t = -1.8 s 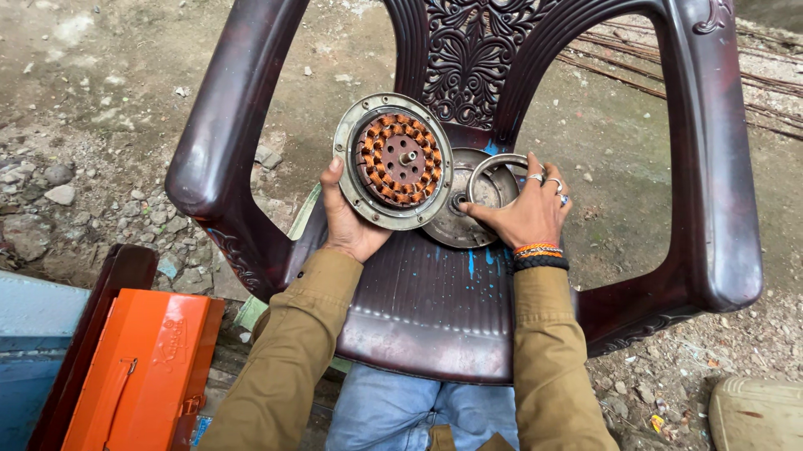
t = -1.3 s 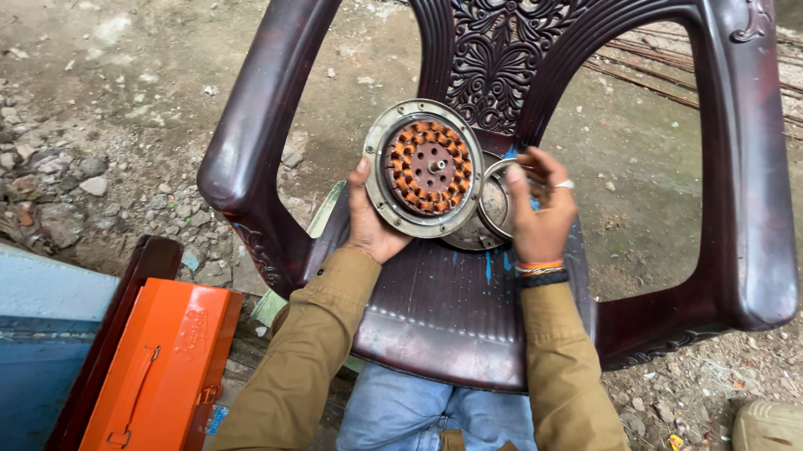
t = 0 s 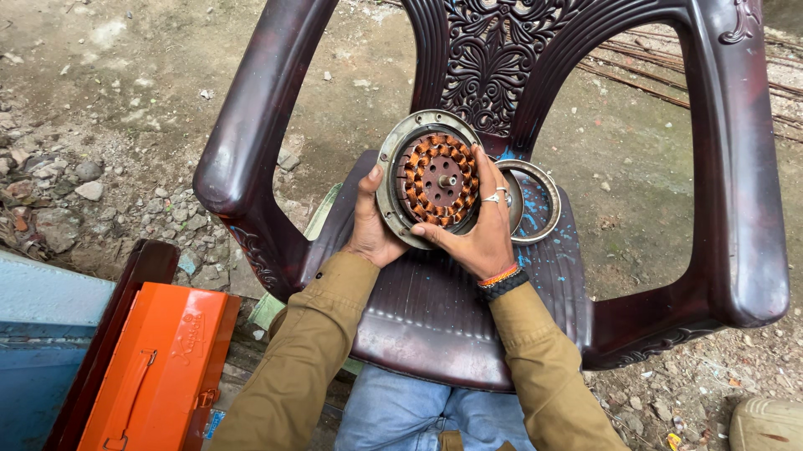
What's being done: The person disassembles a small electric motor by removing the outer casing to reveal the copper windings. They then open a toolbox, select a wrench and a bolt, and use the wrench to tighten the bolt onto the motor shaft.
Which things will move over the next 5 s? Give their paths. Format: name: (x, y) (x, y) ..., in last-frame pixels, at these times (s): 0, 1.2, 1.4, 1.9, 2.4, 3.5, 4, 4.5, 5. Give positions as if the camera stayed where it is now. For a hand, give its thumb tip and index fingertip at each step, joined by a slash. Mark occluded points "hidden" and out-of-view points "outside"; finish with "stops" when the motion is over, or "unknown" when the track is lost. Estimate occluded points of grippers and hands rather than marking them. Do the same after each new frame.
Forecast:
motor housing with copper windings: (433, 178) (441, 190) (439, 188) (429, 190) (440, 185) (474, 156) (500, 150) (472, 146) (472, 146)
metal rotor ring: (521, 202) (521, 202) (521, 202) (521, 202) (521, 202) (540, 190) (548, 194) (561, 185) (538, 129)
left hand: (372, 168)/(424, 155) (372, 166)/(435, 162) (377, 180)/(418, 174) (384, 179)/(387, 199) (364, 173)/(369, 212) (419, 142)/(408, 168) (429, 182)/(391, 169) (445, 241)/(422, 236) (443, 232)/(428, 238)
right hand: (414, 232)/(482, 147) (420, 227)/(490, 152) (422, 220)/(488, 147) (409, 230)/(473, 155) (467, 207)/(500, 172) (542, 194)/(562, 174) (502, 214)/(520, 193) (545, 212)/(555, 201) (607, 128)/(579, 135)

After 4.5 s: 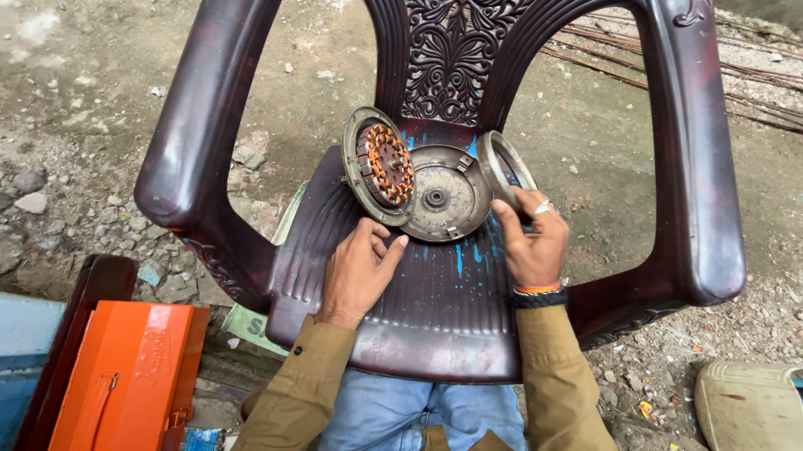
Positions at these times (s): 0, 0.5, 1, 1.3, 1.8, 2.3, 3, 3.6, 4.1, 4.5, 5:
metal rotor ring: (507, 177) (482, 122) (445, 190) (416, 222) (406, 198) (414, 193) (409, 186) (404, 185) (409, 194) (426, 204) (473, 146)
left hand: (405, 241)/(383, 238) (402, 232)/(389, 240) (391, 221)/(397, 232) (369, 199)/(388, 218) (423, 185)/(420, 182) (434, 189)/(408, 197) (429, 184)/(411, 190) (431, 187)/(413, 191) (436, 192)/(424, 192) (426, 186)/(432, 199) (400, 160)/(392, 147)
right hand: (499, 203)/(510, 191) (553, 115)/(527, 123) (505, 144)/(483, 162) (474, 197)/(463, 172) (468, 239)/(465, 181) (461, 241)/(446, 187) (435, 258)/(421, 219) (465, 229)/(441, 220) (450, 216)/(455, 188) (469, 190)/(484, 174) (520, 147)/(522, 154)

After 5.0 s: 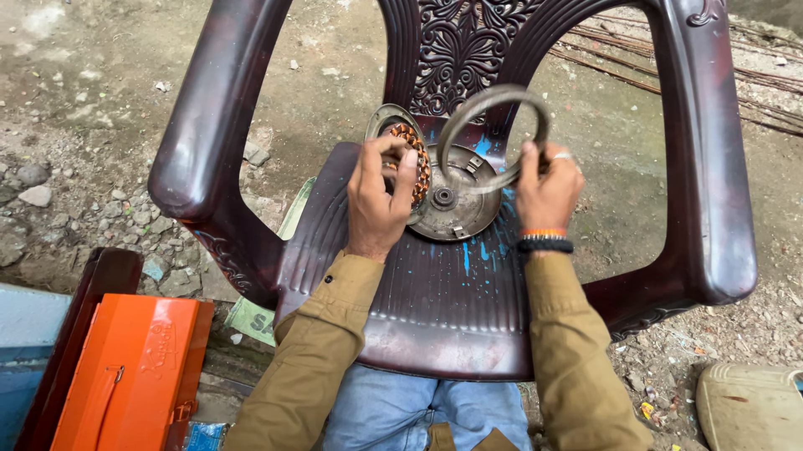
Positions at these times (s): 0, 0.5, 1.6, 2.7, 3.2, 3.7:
motor housing with copper windings: (403, 153) (407, 165) (398, 169) (384, 154) (376, 152) (378, 154)
metal rotor ring: (493, 139) (489, 99) (490, 140) stops
round metal motor cover: (449, 194) (449, 194) (449, 194) (478, 261) (458, 238) (456, 234)
left hand: (411, 156)/(402, 142) (396, 164)/(387, 136) (397, 162)/(364, 133) (382, 142)/(354, 117) (376, 147)/(327, 124) (377, 151)/(328, 131)
right hand: (528, 144)/(529, 151) (525, 108)/(539, 107) (488, 189)/(497, 179) (499, 217)/(506, 209) (490, 207)/(495, 199) (491, 204)/(496, 196)

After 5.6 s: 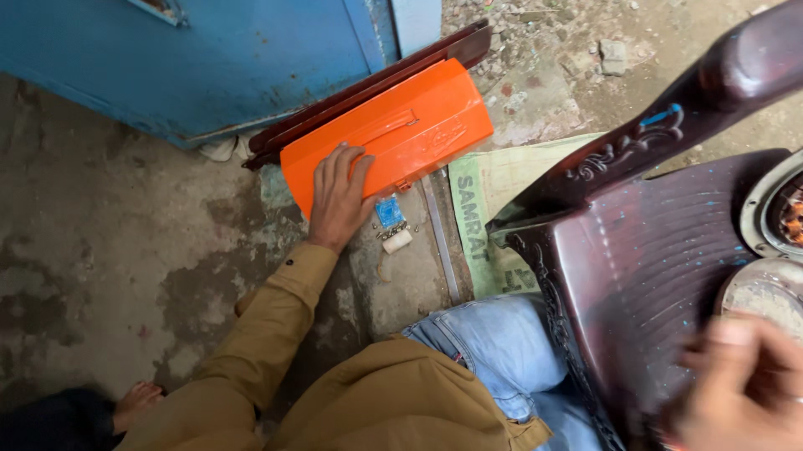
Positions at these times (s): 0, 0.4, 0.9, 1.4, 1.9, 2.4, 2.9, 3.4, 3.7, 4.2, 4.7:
orange toolbox with hinged lid: (386, 135) (357, 144) (335, 156) (313, 171) (310, 175) (310, 177) (312, 177) (316, 175) stops
blue-handled pliers: hidden hidden (294, 199) (294, 199) (294, 199) (294, 199) (294, 199) (294, 199) (291, 192) (317, 178) (318, 186)
dark steel bolt: hidden hidden hidden hidden hidden (370, 132) (423, 173) hidden hidden hidden hidden
left hand: (376, 199)/(371, 158) (348, 209)/(337, 168) (279, 172)/(270, 149) (255, 170)/(240, 159) (255, 175)/(239, 165) (256, 176)/(240, 164) (258, 177)/(242, 165) (263, 176)/(246, 166) stops

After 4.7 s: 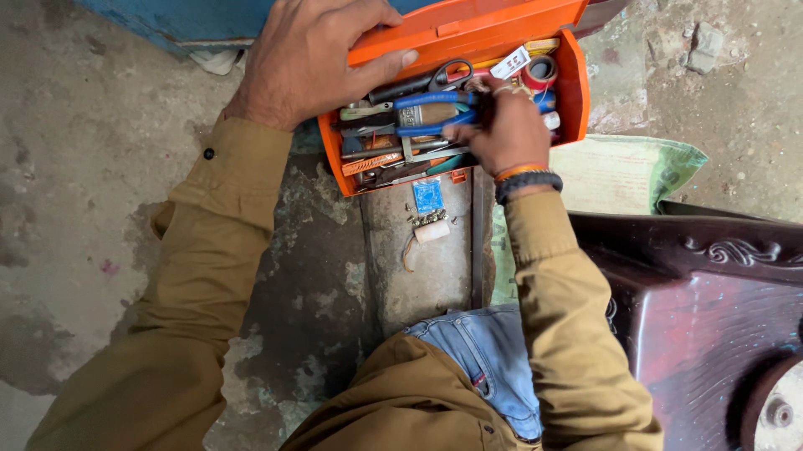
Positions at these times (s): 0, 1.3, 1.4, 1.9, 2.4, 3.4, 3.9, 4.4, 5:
orange toolbox with hinged lid: (452, 85) (449, 83) (449, 80) (454, 81) (457, 81) (454, 73) stops
blue-handled pliers: (458, 110) (477, 215) (483, 210) (452, 235) (451, 247) stops
worn paintbrush: (409, 116) (409, 116) (409, 116) (409, 116) (409, 116) (404, 148) (393, 163) stops
black-handled scissors: (439, 78) hidden hidden hidden hidden (428, 135) (431, 140) (429, 149) (429, 149)
teal-handled tool: (445, 164) (445, 164) (445, 164) (445, 164) (445, 164) (463, 132) (465, 136) (465, 144) (465, 144)
right hand: (453, 130)/(490, 81) (463, 240)/(493, 230) (463, 239)/(502, 236) (432, 253)/(477, 256) (490, 122)/(514, 114) (465, 154)/(475, 120) (472, 154)/(478, 126) (489, 150)/(478, 119) (404, 112)/(406, 114)

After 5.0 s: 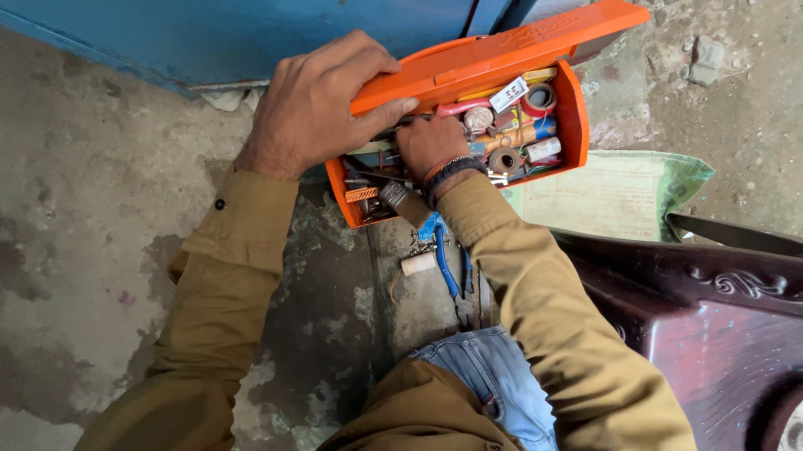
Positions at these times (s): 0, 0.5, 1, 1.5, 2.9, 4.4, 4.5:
right hand: (409, 140)/(411, 142) (403, 146)/(410, 146) (406, 150)/(412, 149) (414, 152)/(417, 154) (574, 151)/(573, 146) (488, 183)/(512, 152) (487, 179)/(508, 152)

